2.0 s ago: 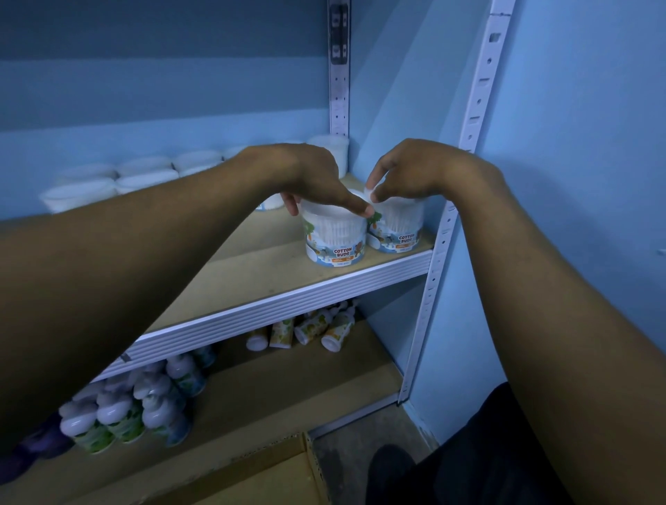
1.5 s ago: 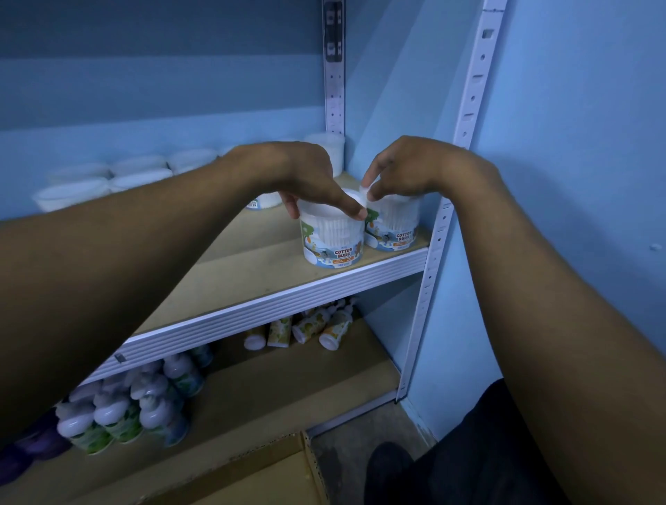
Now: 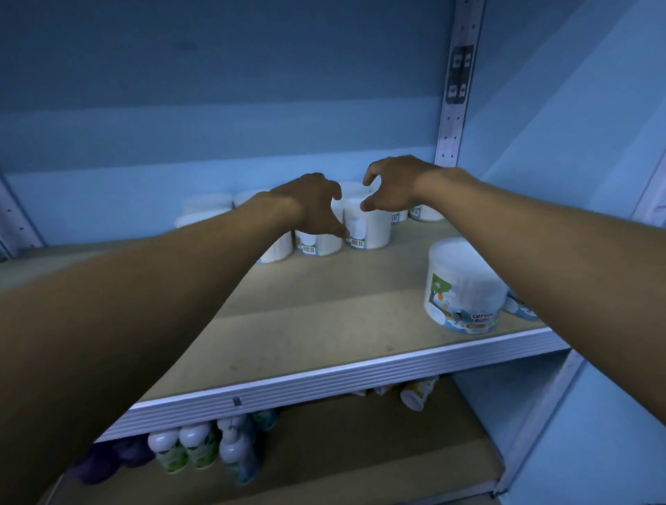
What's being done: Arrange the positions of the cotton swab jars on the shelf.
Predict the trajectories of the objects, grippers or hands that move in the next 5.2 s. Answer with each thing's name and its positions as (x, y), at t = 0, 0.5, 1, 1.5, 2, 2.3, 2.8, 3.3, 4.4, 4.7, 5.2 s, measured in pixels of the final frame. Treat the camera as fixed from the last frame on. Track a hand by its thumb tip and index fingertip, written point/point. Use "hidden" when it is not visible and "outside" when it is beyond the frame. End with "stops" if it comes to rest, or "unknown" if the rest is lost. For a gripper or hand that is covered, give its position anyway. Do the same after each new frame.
cotton swab jar: (367, 222) (367, 224) (367, 224) (369, 227) (374, 243) (375, 256) (380, 284) (384, 296) (384, 296) (384, 296) (391, 299)
cotton swab jar: (318, 231) (317, 229) (318, 230) (318, 233) (318, 249) (315, 263) (308, 295) (308, 306) (304, 306) (306, 305) (313, 308)
left hand: (350, 230)/(340, 194) (338, 218)/(328, 193) (339, 221)/(329, 200) (341, 225)/(331, 203) (342, 239)/(332, 212) (340, 255)/(331, 222) (342, 289)/(324, 250) (347, 299)/(321, 259) (353, 297)/(322, 247) (331, 293)/(324, 253) (370, 302)/(319, 257)
right hand: (360, 203)/(364, 180) (340, 206)/(346, 187) (342, 209)/(347, 199) (344, 213)/(348, 201) (350, 224)/(351, 214) (349, 237)/(347, 223) (352, 265)/(349, 246) (361, 280)/(350, 259) (373, 283)/(360, 260) (349, 280)/(362, 260) (372, 289)/(365, 264)

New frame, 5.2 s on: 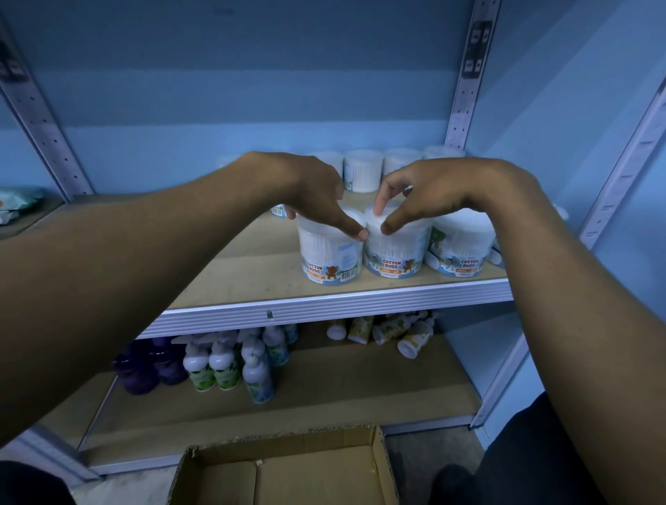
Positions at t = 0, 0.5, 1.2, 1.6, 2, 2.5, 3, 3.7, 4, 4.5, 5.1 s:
cotton swab jar: (395, 243) (396, 244) (396, 246) (397, 246) (396, 246) (382, 253) stops
cotton swab jar: (279, 209) (279, 209) (279, 209) (279, 209) (279, 209) (279, 209) (279, 209) (280, 188) (280, 189) (273, 198) (259, 224)
cotton swab jar: (249, 208) (249, 208) (249, 208) (249, 208) (249, 208) (249, 208) (249, 208) (242, 196) (243, 197) (236, 207) (217, 232)
left hand: (379, 237)/(339, 208) (351, 235)/(348, 213) (363, 237)/(334, 216) (370, 233)/(338, 212) (364, 238)/(341, 220) (340, 210)/(320, 199) (255, 192)/(252, 169) (251, 185)/(249, 160) (253, 188)/(253, 167) (246, 195)/(247, 174) (228, 218)/(229, 191)
right hand: (381, 231)/(377, 213) (374, 227)/(370, 210) (377, 232)/(371, 214) (376, 232)/(371, 213) (379, 232)/(369, 211) (362, 208)/(359, 191) (298, 187)/(301, 173) (263, 182)/(266, 163) (265, 180)/(265, 164) (257, 189)/(258, 173) (241, 212)/(241, 191)

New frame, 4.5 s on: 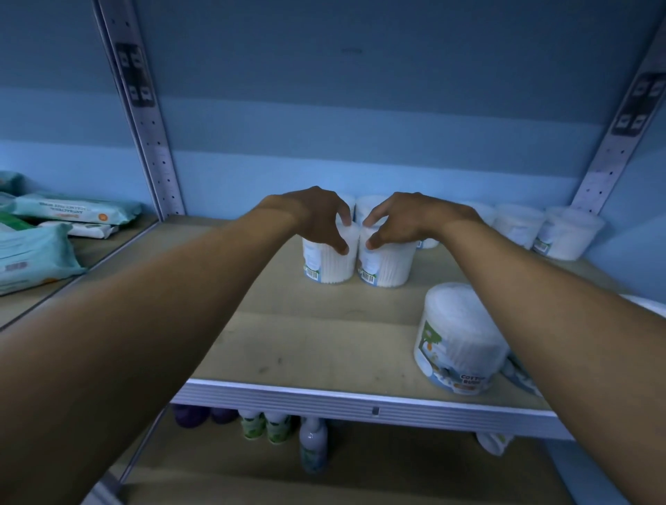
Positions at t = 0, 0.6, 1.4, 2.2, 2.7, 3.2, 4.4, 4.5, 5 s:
cotton swab jar: (386, 257) (379, 295) (377, 322) (378, 337) stops
cotton swab jar: (330, 254) (313, 286) (302, 312) (296, 327) (295, 330) (295, 334) (291, 343) stops
left hand: (352, 248)/(350, 221) (338, 278)/(336, 243) (330, 307)/(327, 266) (330, 317)/(319, 255) (330, 310)/(314, 270) (318, 311)/(338, 278) (329, 314)/(326, 278) (333, 310)/(320, 273) (322, 313)/(325, 270)
right hand: (365, 242)/(364, 222) (356, 275)/(353, 246) (352, 302)/(343, 269) (345, 315)/(357, 272) (359, 326)/(351, 287) (346, 320)/(356, 288) (362, 337)/(355, 297) (366, 339)/(353, 297) (360, 332)/(354, 295)

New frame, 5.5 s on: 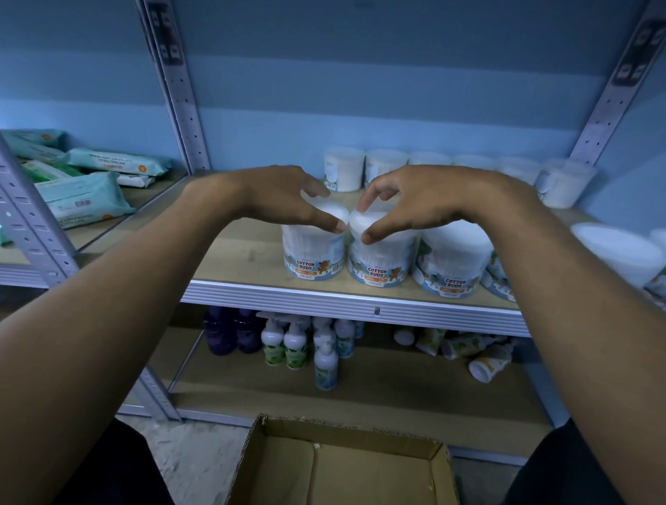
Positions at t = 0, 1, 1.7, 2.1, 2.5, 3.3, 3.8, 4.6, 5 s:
cotton swab jar: (382, 250) (401, 262) stops
cotton swab jar: (314, 243) (320, 229) (320, 229) hidden hidden hidden hidden hidden hidden
cotton swab jar: (565, 183) (565, 183) (565, 183) (565, 183) (565, 183) (560, 186) (561, 186) (583, 203) (603, 218)
cotton swab jar: (518, 171) (518, 171) (518, 171) (518, 171) (518, 171) (516, 180) (513, 181) (526, 193) (536, 208)
left hand: (344, 221)/(331, 192) (372, 212)/(364, 184) (541, 204)/(534, 178) (563, 177)/(560, 152) (555, 166)/(554, 142) (539, 173)/(538, 153) (534, 179)/(533, 163) (551, 188)/(549, 171) (565, 201)/(562, 185)
right hand: (362, 238)/(358, 209) (456, 220)/(451, 192) (621, 217)/(607, 200) (622, 185)/(616, 168) (596, 173)/(595, 156) (552, 169)/(556, 154) (554, 174)/(556, 161) (575, 189)/(573, 177) (593, 203)/(594, 192)

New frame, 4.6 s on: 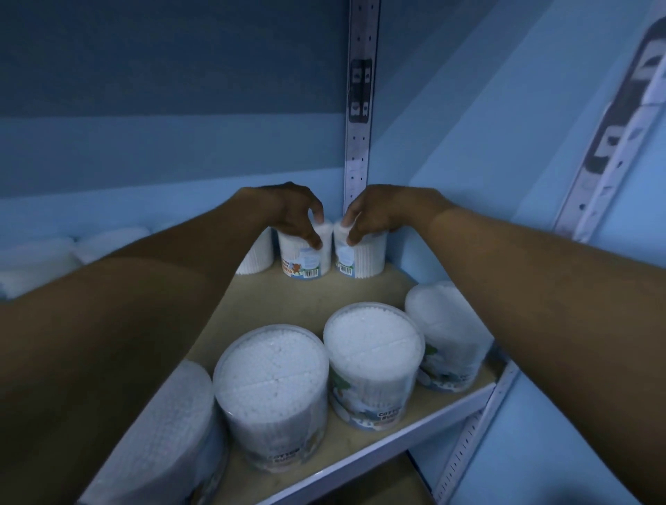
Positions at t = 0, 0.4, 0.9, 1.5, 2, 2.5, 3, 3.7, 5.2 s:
cotton swab jar: (360, 249) (376, 270) (382, 270) (381, 271) (381, 269) (380, 270) (383, 272) (380, 270) (400, 280)
cotton swab jar: (305, 250) (312, 275) (314, 279) (315, 283) (316, 285) (318, 285) (319, 287) (317, 285) (327, 295)
left hand: (324, 243)/(322, 220) (332, 265)/(330, 240) (340, 267)/(333, 235) (342, 273)/(329, 242) (356, 268)/(334, 223) (349, 274)/(328, 247) (350, 269)/(328, 237) (353, 265)/(318, 238) (373, 295)/(327, 266)
right hand: (344, 242)/(343, 224) (357, 264)/(358, 246) (353, 249)/(361, 226) (363, 266)/(361, 238) (358, 259)/(357, 230) (372, 273)/(366, 243) (358, 264)/(368, 234) (357, 263)/(349, 232) (383, 288)/(367, 255)

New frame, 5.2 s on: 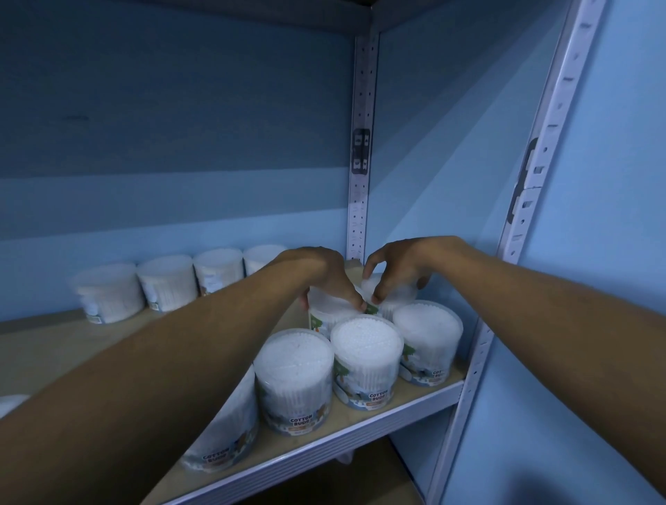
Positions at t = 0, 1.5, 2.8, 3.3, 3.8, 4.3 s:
cotton swab jar: (265, 260) (265, 260) (260, 271) (263, 286) (262, 302) (258, 313)
cotton swab jar: (220, 271) (220, 271) (218, 279) (217, 294) (210, 312) (203, 324)
left hand: (367, 309)/(333, 287) (240, 277)/(238, 243) (234, 273)/(237, 246) (233, 287)/(238, 258) (230, 300)/(233, 273) (222, 315)/(228, 280)
right hand: (375, 304)/(364, 280) (264, 279)/(267, 247) (245, 266)/(248, 247) (246, 279)/(249, 258) (245, 297)/(246, 276) (237, 312)/(241, 280)

